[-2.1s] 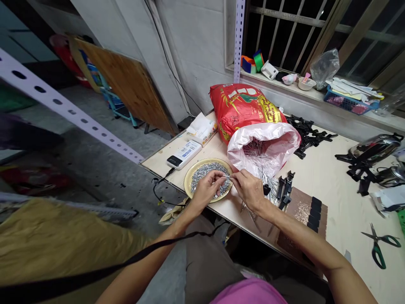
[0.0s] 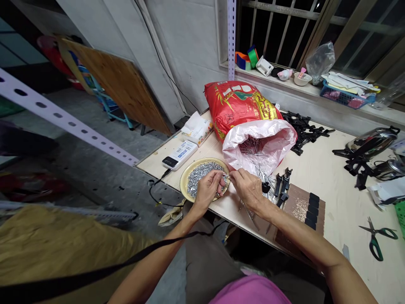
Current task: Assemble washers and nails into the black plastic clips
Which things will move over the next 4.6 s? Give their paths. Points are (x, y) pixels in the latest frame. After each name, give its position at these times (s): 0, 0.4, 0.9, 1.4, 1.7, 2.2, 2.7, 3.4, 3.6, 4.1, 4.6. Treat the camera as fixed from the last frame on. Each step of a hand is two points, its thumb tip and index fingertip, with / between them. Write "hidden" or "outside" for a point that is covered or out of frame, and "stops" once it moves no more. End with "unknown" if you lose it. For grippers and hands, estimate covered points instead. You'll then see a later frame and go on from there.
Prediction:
black plastic clip: (265, 187) (265, 188) (266, 188) (268, 191) (267, 191) (267, 189) hidden hidden hidden (231, 197) (242, 204)
silver nail: (227, 176) (228, 176) (228, 176) (231, 175) (231, 175) (231, 176) (231, 176) (231, 175) (232, 170) (238, 167) (253, 177)
left hand: (224, 172)/(225, 177) (224, 172)/(225, 177) (224, 173)/(224, 180) (230, 172)/(230, 176) (230, 172)/(229, 176) (229, 172)/(229, 177) (229, 173)/(228, 177) (229, 169)/(228, 177) (232, 169)/(231, 172) (235, 170)/(235, 171) (251, 179)/(251, 183)
right hand: (229, 177)/(231, 179) (230, 177)/(230, 179) (229, 177)/(230, 180) (234, 178)/(233, 178) (233, 178)/(232, 178) (231, 177)/(233, 178) (231, 176)/(232, 183) (233, 173)/(233, 179) (233, 171)/(233, 176) (243, 167)/(235, 168) (257, 175)/(252, 178)

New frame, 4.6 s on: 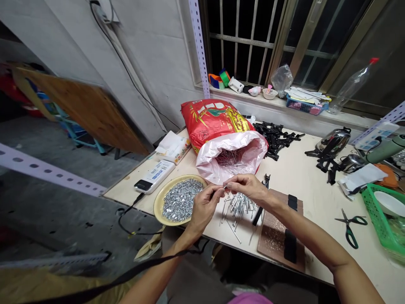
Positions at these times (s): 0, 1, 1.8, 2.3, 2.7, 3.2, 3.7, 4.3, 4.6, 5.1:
green-handled scissors: (349, 224) (349, 224) (349, 224) (349, 224) (349, 224) (348, 230) (347, 236) (317, 231) (299, 223) (293, 220)
black plastic clip: (216, 216) (240, 228) (243, 232) (245, 234) (256, 232) (270, 226) (281, 219) (264, 241) (267, 241) (261, 241)
silver nail: (225, 187) (257, 193) (258, 191) (258, 190) (273, 202) (282, 202) (281, 200) (283, 212) (284, 213) (278, 210)
left hand: (224, 189)/(225, 193) (258, 197)/(254, 200) (259, 197)/(260, 198) (260, 192)/(258, 198) (277, 207)/(270, 204) (283, 200)/(280, 203) (286, 201)/(276, 204) (288, 215)/(281, 215) (289, 217)/(278, 218) (284, 214)/(278, 214)
right hand: (225, 185)/(224, 188) (262, 195)/(255, 192) (263, 191)/(260, 196) (257, 191)/(255, 193) (326, 224)/(325, 214) (348, 231)/(341, 223) (353, 242)/(340, 230) (315, 241)/(308, 222) (293, 234)/(287, 216) (288, 235)/(283, 217)

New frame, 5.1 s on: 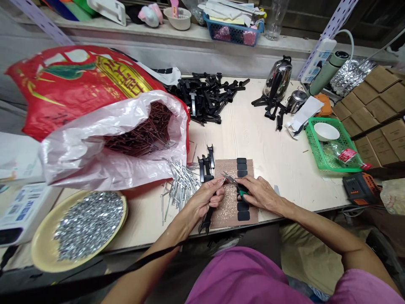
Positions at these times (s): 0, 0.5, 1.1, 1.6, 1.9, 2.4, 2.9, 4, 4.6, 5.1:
green-handled scissors: (237, 184) (277, 167) (284, 169) stops
black plastic clip: (207, 218) (205, 221) (204, 222) (204, 224) (207, 223) (206, 227) (201, 228) hidden hidden hidden
silver nail: (224, 178) (224, 184) (224, 185) (226, 180) (228, 180) (230, 182) (230, 186) (231, 194) (230, 190) (234, 191)
left hand: (229, 180)/(226, 181) (229, 186)/(227, 188) (228, 186)/(227, 189) (228, 184)/(228, 185) (230, 184)/(231, 185) (231, 185)/(231, 185) (232, 189)/(233, 189) (228, 197)/(232, 200) (227, 193)/(227, 199) (230, 194)/(230, 200)
right hand: (243, 194)/(235, 181) (279, 176)/(275, 166) (237, 177)/(235, 179) (232, 175)/(230, 176) (230, 178)/(232, 176) (232, 181)/(229, 183) (231, 185)/(226, 186) (232, 196)/(231, 195) (231, 190)/(229, 187) (231, 193)/(236, 189)

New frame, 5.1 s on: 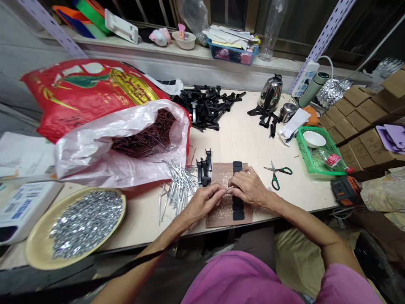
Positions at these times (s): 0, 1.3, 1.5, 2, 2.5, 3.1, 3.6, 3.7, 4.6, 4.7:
silver nail: (229, 189) (243, 168) (241, 167) (238, 199) (244, 176) hidden hidden hidden hidden hidden
silver nail: hidden hidden hidden hidden hidden hidden hidden hidden (119, 190) (104, 192)
left hand: (226, 192)/(226, 198) (230, 193)/(231, 183) (226, 196)/(228, 182) (221, 195)/(225, 181) (222, 196)/(226, 182) (202, 190)/(199, 193) (189, 200)/(195, 206) (166, 195)/(178, 201) (92, 197)/(98, 199) (85, 197)/(87, 201)
right hand: (226, 190)/(231, 189) (249, 169)/(249, 172) (248, 165)/(247, 169) (245, 190)/(245, 196) (249, 176)/(249, 181) (224, 230)/(219, 247) (193, 220)/(181, 225) (181, 221)/(170, 227) (126, 192)/(120, 194) (118, 195)/(107, 196)

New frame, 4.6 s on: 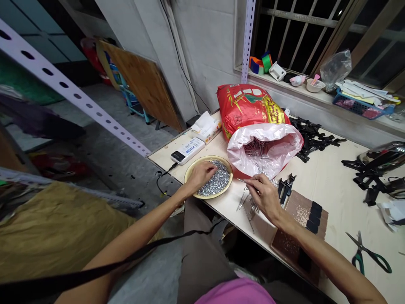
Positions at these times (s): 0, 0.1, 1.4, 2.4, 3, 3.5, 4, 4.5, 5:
silver nail: (244, 180) (233, 174) (229, 172) (246, 186) (251, 190) (286, 203) (318, 214) (314, 229) (311, 230)
left hand: (217, 169)/(217, 172) (219, 169)/(216, 171) (229, 173)/(225, 171) (249, 187)/(244, 184) (252, 192)/(246, 189) (261, 203)/(259, 191) (276, 248)/(294, 232) (273, 247)/(290, 232) (270, 245)/(288, 230)
right hand: (248, 184)/(241, 181) (238, 181)/(231, 177) (234, 177)/(230, 177) (246, 186)/(248, 189) (251, 193)/(249, 191) (293, 207)/(287, 206) (325, 214)/(320, 215) (320, 239)/(311, 241) (318, 233)/(311, 234)

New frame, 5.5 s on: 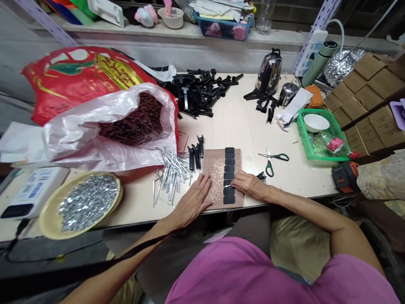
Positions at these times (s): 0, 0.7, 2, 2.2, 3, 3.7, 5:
silver nail: hidden hidden hidden (136, 170) (154, 164) (170, 171) (178, 172)
left hand: (208, 200)/(211, 180) (210, 200)/(213, 180) (76, 191)/(82, 194) (90, 189)/(102, 188) (142, 163)/(153, 165) (163, 171)/(167, 174) (169, 172)/(171, 182)
right hand: (231, 185)/(232, 188) (229, 202)/(233, 205) (167, 168)/(167, 171) (144, 169)/(142, 167) (162, 166)/(159, 165) (176, 170)/(182, 171) (179, 175)/(184, 174)

